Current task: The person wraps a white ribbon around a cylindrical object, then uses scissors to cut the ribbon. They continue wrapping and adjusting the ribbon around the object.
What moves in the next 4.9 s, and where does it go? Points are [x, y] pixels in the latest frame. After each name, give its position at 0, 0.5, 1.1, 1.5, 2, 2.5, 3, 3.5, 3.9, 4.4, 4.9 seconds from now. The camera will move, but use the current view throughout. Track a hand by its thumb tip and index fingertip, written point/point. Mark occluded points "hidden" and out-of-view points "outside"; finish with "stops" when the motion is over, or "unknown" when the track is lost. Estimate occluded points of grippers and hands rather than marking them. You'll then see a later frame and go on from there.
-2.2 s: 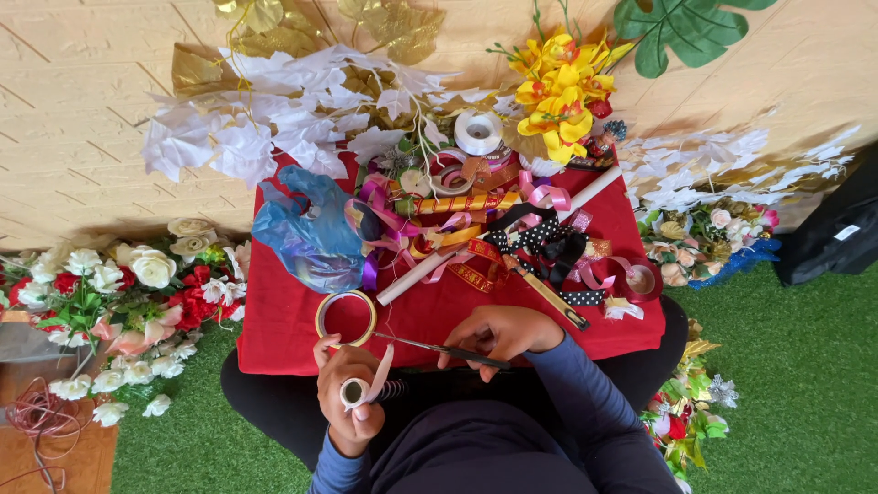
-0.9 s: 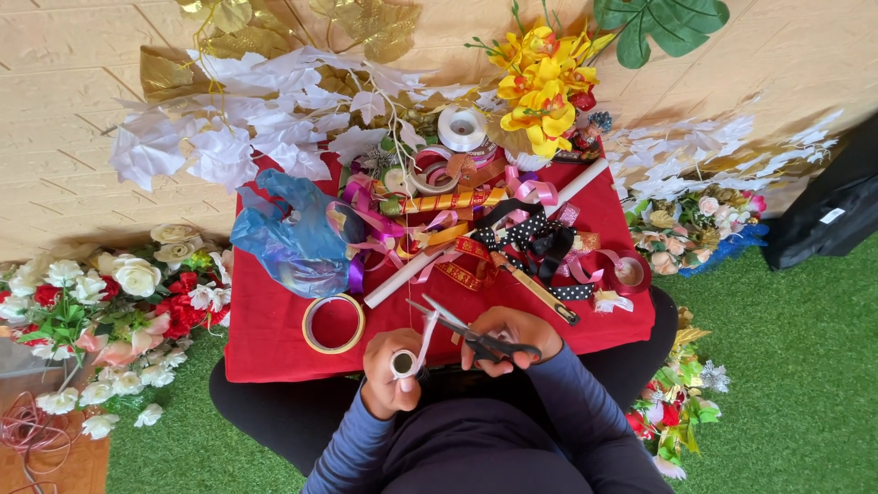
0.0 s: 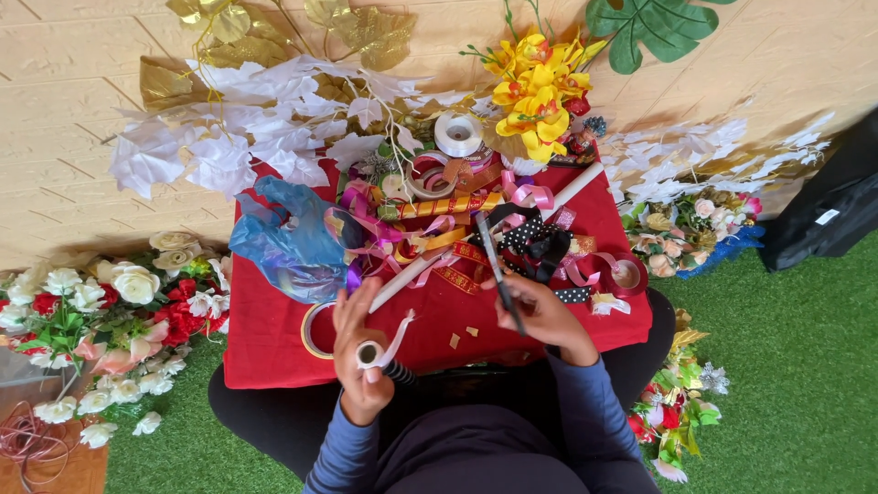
ribbon-wrapped striped tube: [375, 358] [334, 379] [374, 386] [348, 382] [330, 380] [337, 371] [353, 367] stops
black and red scissors: [498, 279] [459, 296] [470, 297] stops
thin yellowish tape roll: [327, 329] [327, 329] [327, 329] [327, 329] [336, 327] [349, 323] [343, 331] stops
left hand: [368, 370]/[390, 350] [329, 395]/[350, 374] [373, 396]/[391, 382] [348, 395]/[364, 376] [328, 393]/[347, 369] [338, 381]/[351, 365] [358, 374]/[365, 364] [358, 371]/[361, 362] stops
right hand: [499, 322]/[483, 290] [498, 309]/[475, 276] [370, 286]/[352, 281] [519, 111]/[513, 97] [750, 105]/[751, 92] [778, 192]/[771, 184] [584, 179]/[576, 169] [558, 165]/[548, 156] [607, 219]/[590, 177] [649, 183]/[605, 163] [623, 192]/[613, 172]

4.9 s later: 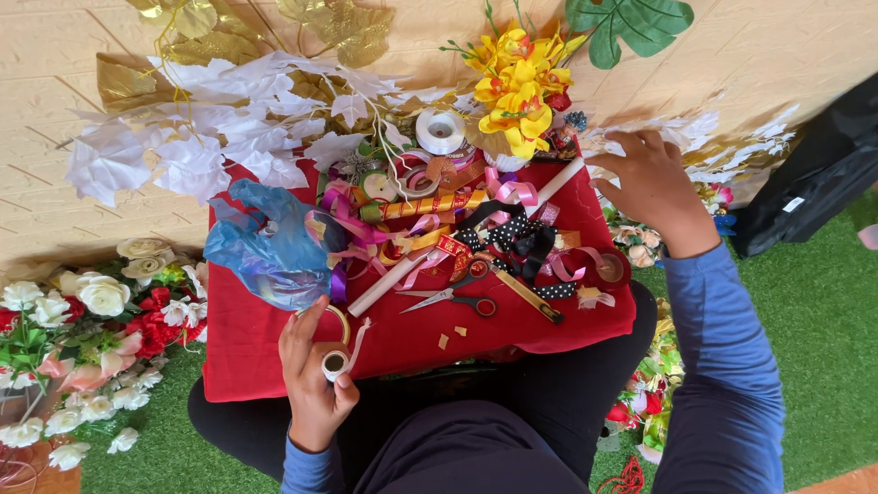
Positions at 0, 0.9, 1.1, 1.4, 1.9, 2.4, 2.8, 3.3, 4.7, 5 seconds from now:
ribbon-wrapped striped tube: [335, 365] [338, 366] [336, 366] [338, 364] [335, 364] [339, 363] [402, 297] [459, 270] [457, 261] [469, 256]
left hand: [343, 371]/[345, 361] [346, 372]/[345, 358] [345, 371]/[344, 357] [347, 371]/[346, 357] [344, 368]/[343, 355] [347, 366]/[346, 354] [405, 316]/[417, 290] [466, 286]/[473, 268] [464, 274]/[474, 262] [475, 268]/[485, 257]
right hand: [597, 184]/[588, 163] [600, 193]/[598, 181] [590, 216]/[594, 206] [592, 213]/[590, 217] [596, 107]/[588, 105] [585, 109]/[585, 71] [669, 173]/[649, 146] [503, 272]/[489, 233] [505, 245]/[507, 244] [537, 239]/[528, 243]

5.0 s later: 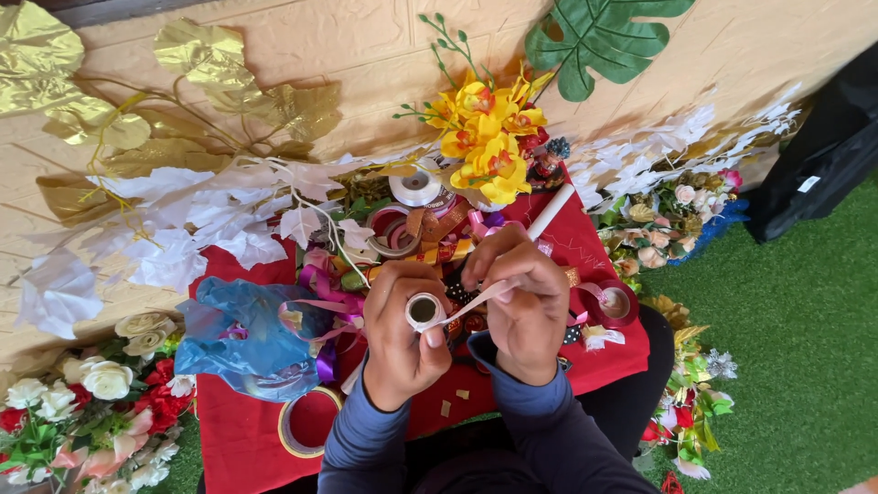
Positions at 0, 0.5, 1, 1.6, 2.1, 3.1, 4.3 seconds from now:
ribbon-wrapped striped tube: [424, 313] [408, 311] [428, 321] [420, 316] [430, 315] [429, 319] [472, 272]
left hand: [427, 331]/[446, 307] [410, 330]/[434, 305] [424, 342]/[449, 321] [421, 339]/[444, 315] [439, 330]/[445, 310] [399, 362]/[417, 247] [481, 290]/[474, 250]
right hand: [495, 285]/[488, 288] [498, 292]/[487, 294] [498, 268]/[444, 273] [528, 341]/[483, 278] [449, 343]/[453, 302] [469, 328]/[468, 324] [489, 270]/[505, 270]

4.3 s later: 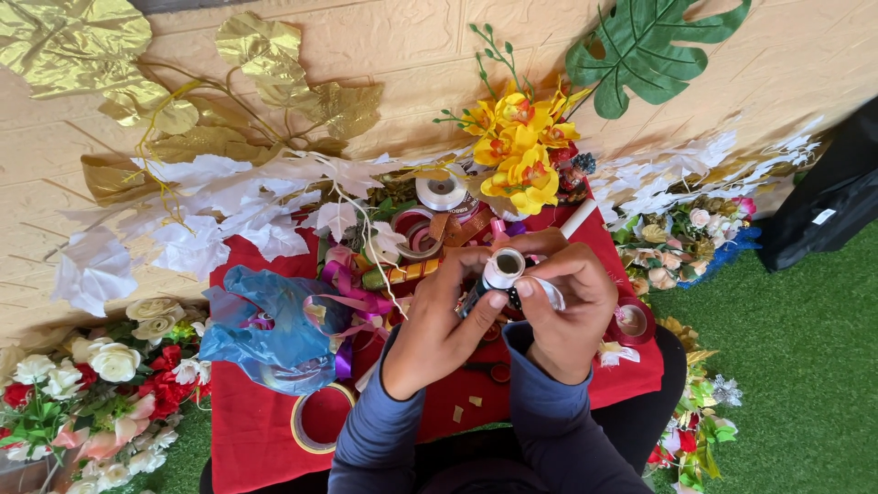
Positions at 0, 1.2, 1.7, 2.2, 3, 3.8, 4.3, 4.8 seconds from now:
ribbon-wrapped striped tube: [494, 279] [465, 292] [450, 289] [459, 289] [467, 296] [471, 288] stops
left hand: [502, 297]/[496, 257] [481, 307]/[492, 303] [488, 292]/[487, 284] [494, 296]/[492, 294] [491, 317]/[494, 305] [472, 303]/[488, 294] [479, 300]/[489, 290] [452, 289]/[479, 295]
right hand: [514, 278]/[528, 279] [501, 286]/[501, 284] [494, 290]/[490, 285] [506, 283]/[505, 281] [516, 283]/[511, 281] [532, 283]/[514, 280] [500, 297]/[502, 291] [502, 299]/[503, 294]

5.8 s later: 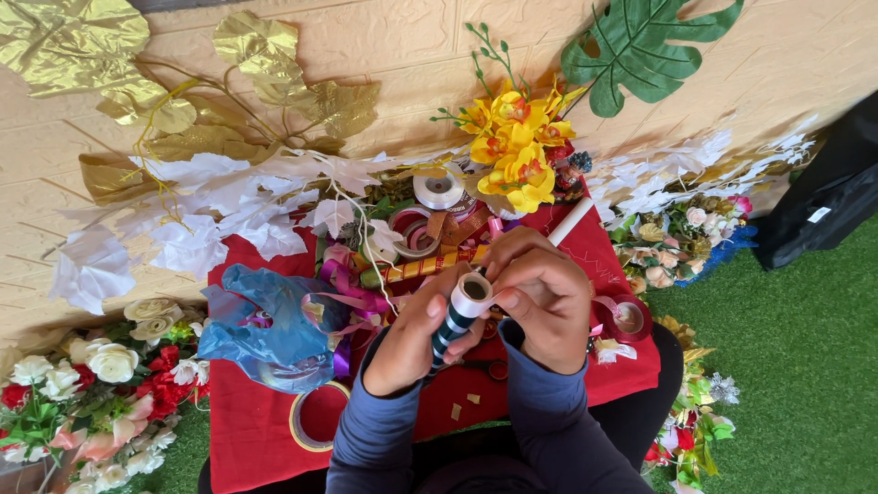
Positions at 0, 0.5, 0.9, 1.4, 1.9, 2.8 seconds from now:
ribbon-wrapped striped tube: [458, 316] [459, 321] [457, 326] [474, 311] [495, 280] [482, 276]
left hand: [433, 292]/[483, 305] [450, 306]/[501, 284] [462, 299]/[498, 322] [470, 285]/[500, 295] [484, 291]/[509, 274] [475, 283]/[497, 280]
right hand: [500, 290]/[494, 293] [498, 280]/[502, 278] [491, 294]/[469, 268] [498, 304]/[484, 275] [496, 297]/[503, 257] [520, 291]/[531, 282]

